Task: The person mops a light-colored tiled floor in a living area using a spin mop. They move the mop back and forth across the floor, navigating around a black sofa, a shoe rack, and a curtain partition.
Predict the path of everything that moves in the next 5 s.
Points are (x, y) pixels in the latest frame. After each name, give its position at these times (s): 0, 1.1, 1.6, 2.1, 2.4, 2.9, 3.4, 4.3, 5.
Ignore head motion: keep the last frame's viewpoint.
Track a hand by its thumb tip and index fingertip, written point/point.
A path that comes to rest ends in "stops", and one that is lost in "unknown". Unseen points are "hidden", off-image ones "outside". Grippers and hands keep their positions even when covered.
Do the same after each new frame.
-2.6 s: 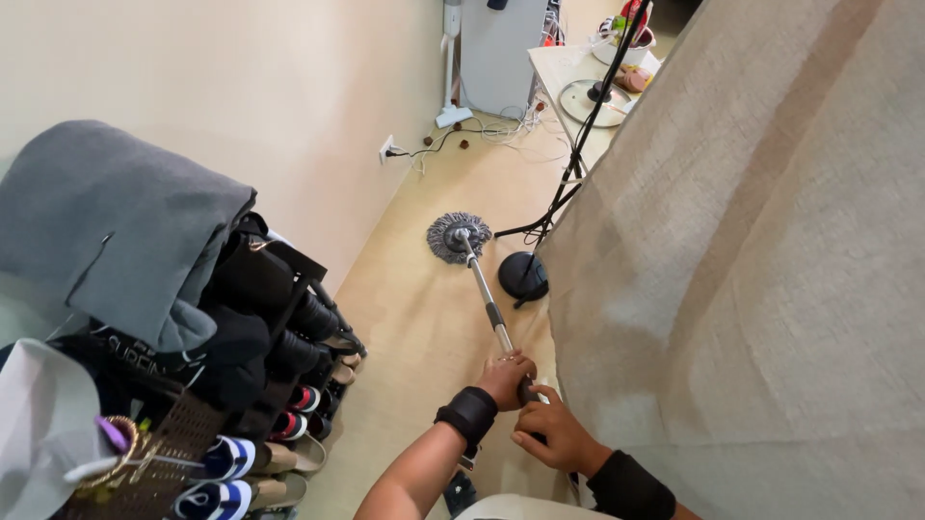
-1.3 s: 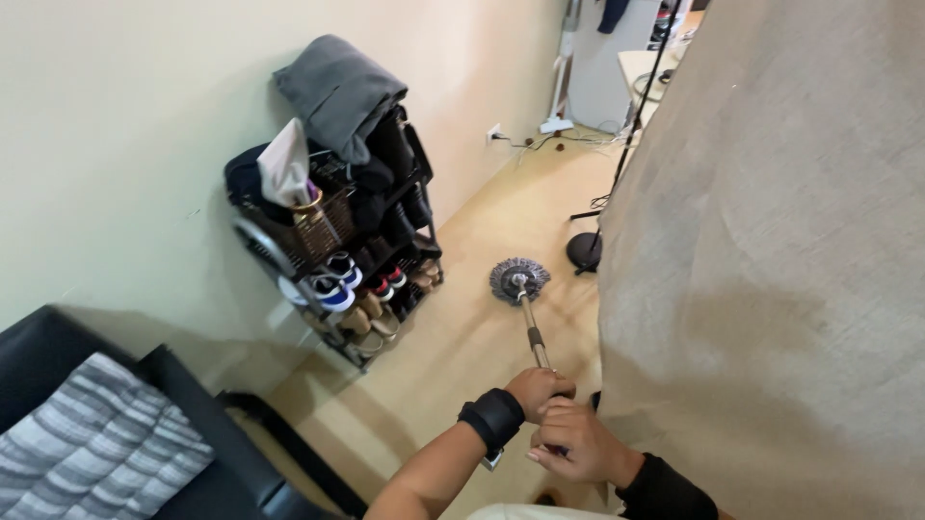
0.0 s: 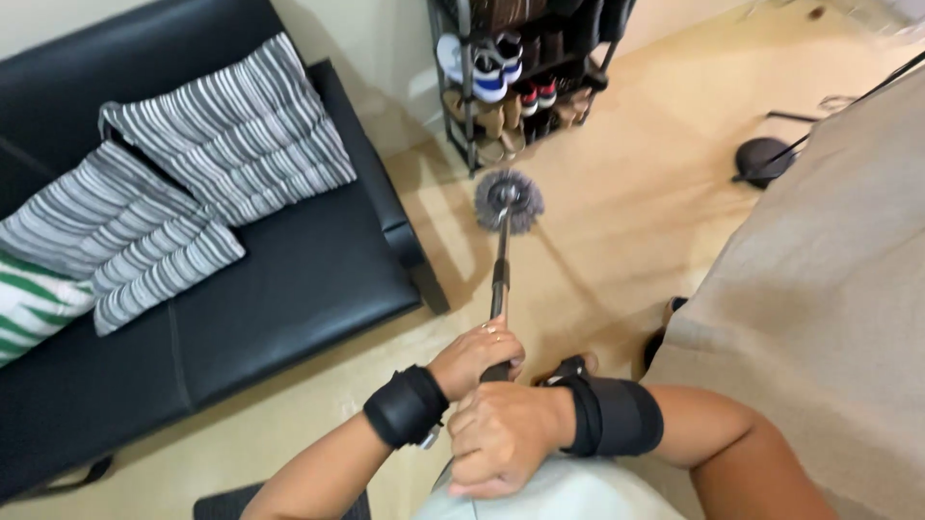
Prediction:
spin mop with gray head: (502, 266) (525, 298) (548, 318) (563, 247) (556, 199) (555, 202) (555, 251) (694, 148) (672, 155)
left hand: (514, 373)/(508, 367) (564, 392)/(563, 376) (570, 428)/(574, 410) (577, 352)/(577, 338) (561, 289)/(558, 281) (527, 321)/(544, 269) (595, 351)/(619, 325) (760, 244)/(761, 228) (691, 220)/(675, 220)
right hand: (454, 497)/(494, 461) (538, 492)/(558, 493) outside (554, 425)/(567, 412) (536, 336)/(544, 332) (537, 334)/(529, 331) (564, 434)/(555, 425) (854, 253)/(815, 235) (783, 276)/(782, 267)

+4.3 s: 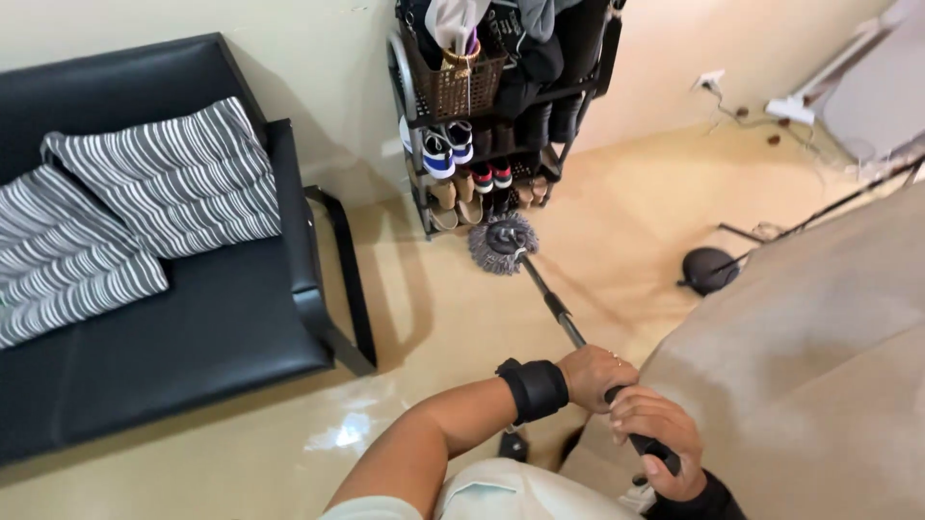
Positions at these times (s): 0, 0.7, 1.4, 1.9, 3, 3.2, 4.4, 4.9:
spin mop with gray head: (554, 302) (541, 302) (360, 460) (319, 453) (372, 203) (373, 190) (336, 483) (363, 434)
left hand: (623, 401)/(623, 386) (575, 357)/(561, 354) (445, 497)/(439, 485) (405, 490)/(385, 494) (422, 256)/(411, 262) (421, 240)/(408, 248) (419, 495)/(398, 502) (436, 461)/(420, 467)
right hand: (643, 458)/(622, 427) (590, 463)/(584, 456) outside outside (417, 315)/(417, 314) (408, 295)/(402, 285) outside outside

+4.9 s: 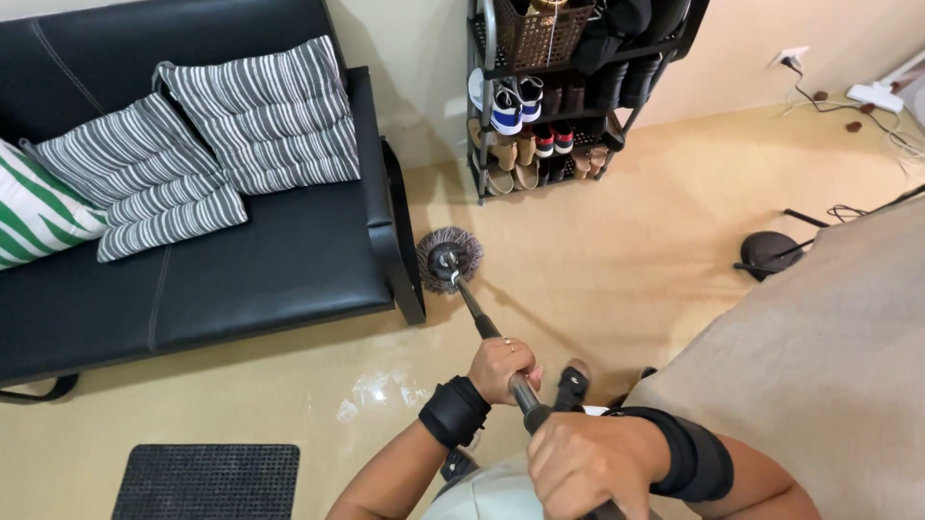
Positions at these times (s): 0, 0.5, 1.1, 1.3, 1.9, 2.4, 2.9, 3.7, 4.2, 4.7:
spin mop with gray head: (484, 324) (636, 218) (685, 182) (658, 210) (582, 359) (602, 367) (630, 260) (769, 107) (744, 176) (685, 235)
left hand: (536, 368)/(521, 371) (675, 273)/(659, 274) (704, 247)/(692, 240) (678, 264)/(667, 264) (616, 442)/(601, 425) (615, 437)/(597, 424) (608, 317)/(615, 309) (636, 190)/(645, 181) (677, 247)/(712, 235) (619, 320)/(635, 318)
right hand: outside/(597, 484) (832, 318)/(830, 305) (851, 275)/(815, 282) (776, 330)/(754, 328) outside outside (570, 371)/(581, 361) (711, 165)/(715, 158) (697, 274)/(693, 260) (588, 339)/(594, 346)

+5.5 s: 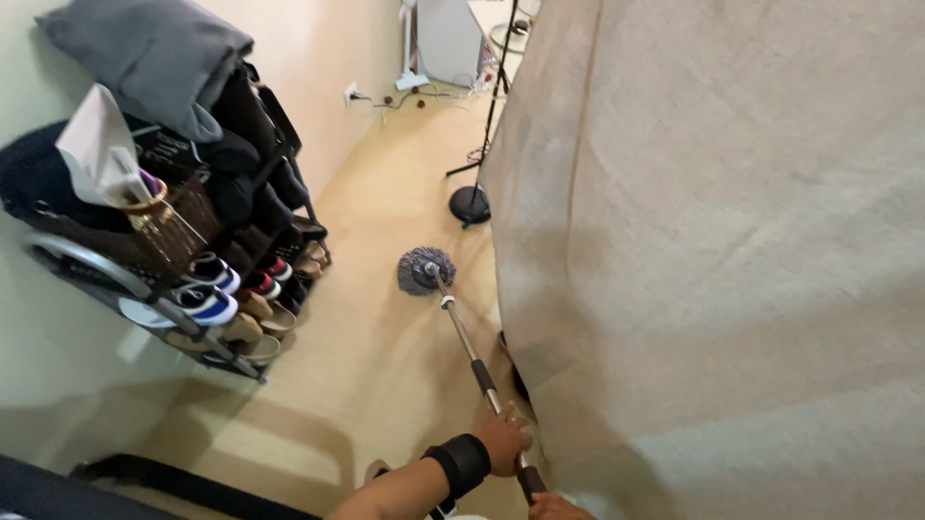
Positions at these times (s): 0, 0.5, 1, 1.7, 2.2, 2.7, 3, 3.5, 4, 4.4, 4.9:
spin mop with gray head: (477, 365) (542, 442) (539, 401) (499, 255) (493, 286) (531, 335) (513, 328) (474, 244) (411, 146) (397, 92) (396, 61)
left hand: (518, 462)/(519, 446) outside outside/(582, 509) (540, 333)/(537, 327) (514, 340)/(515, 329) (561, 395)/(559, 387) (537, 384)/(541, 373) (497, 313)/(518, 280) (450, 212)/(450, 199) (436, 153)/(439, 142) (428, 119)/(431, 107)

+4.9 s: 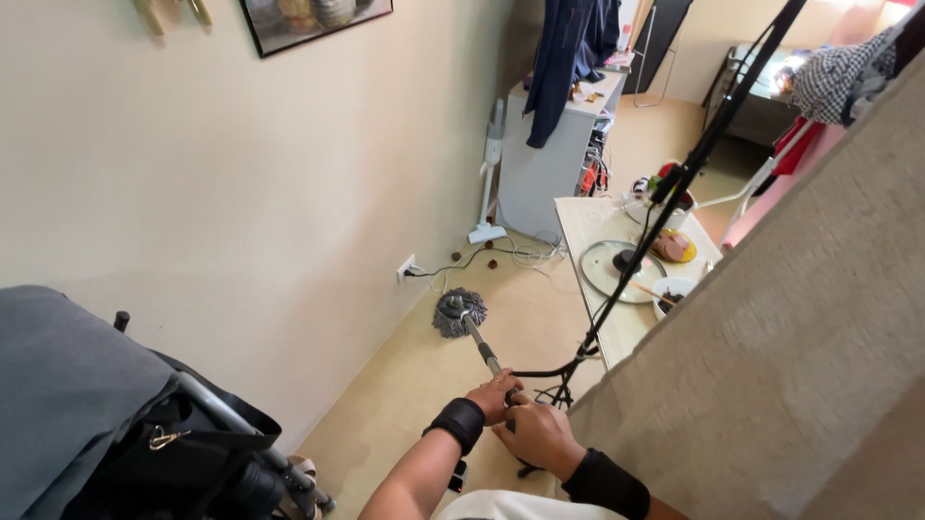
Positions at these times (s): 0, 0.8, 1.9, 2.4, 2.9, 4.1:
spin mop with gray head: (483, 347) (439, 283) (485, 426) outside outside (401, 427)
left hand: (515, 413)/(519, 388) (469, 335)/(469, 320) (513, 515)/(515, 500) outside outside (398, 507)/(400, 504)
right hand: (495, 429)/(501, 420) (446, 337)/(440, 322) outside outside outside outside

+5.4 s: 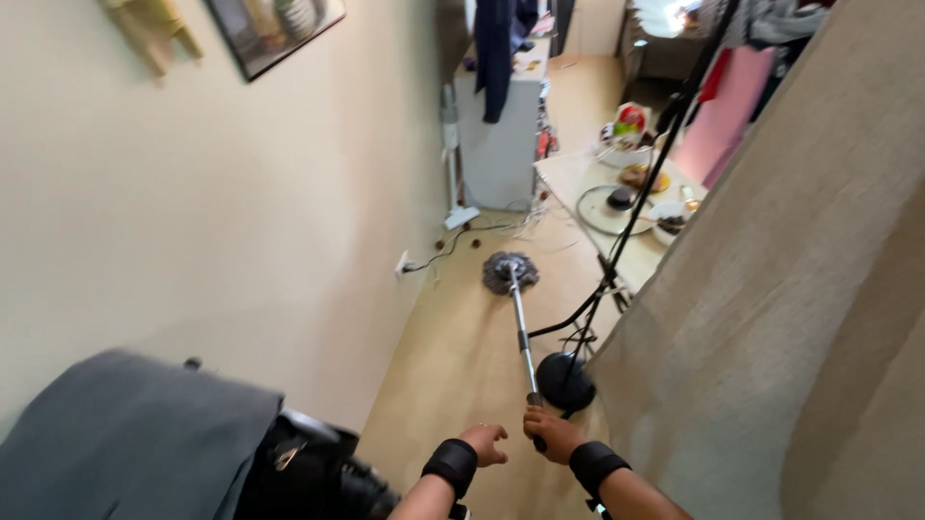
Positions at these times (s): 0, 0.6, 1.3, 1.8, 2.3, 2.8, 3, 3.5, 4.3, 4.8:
spin mop with gray head: (522, 332) (498, 455) outside outside outside (514, 509) (486, 461) (463, 378) (488, 294) (485, 350)
left hand: (506, 457)/(505, 429) outside outside outside outside outside outside (498, 469)/(501, 459) (510, 365)/(514, 360) (508, 438)/(513, 433)
right hand: (535, 438)/(531, 434) outside outside outside outside outside outside (447, 510)/(467, 517) (481, 377)/(495, 378) (479, 477)/(494, 476)

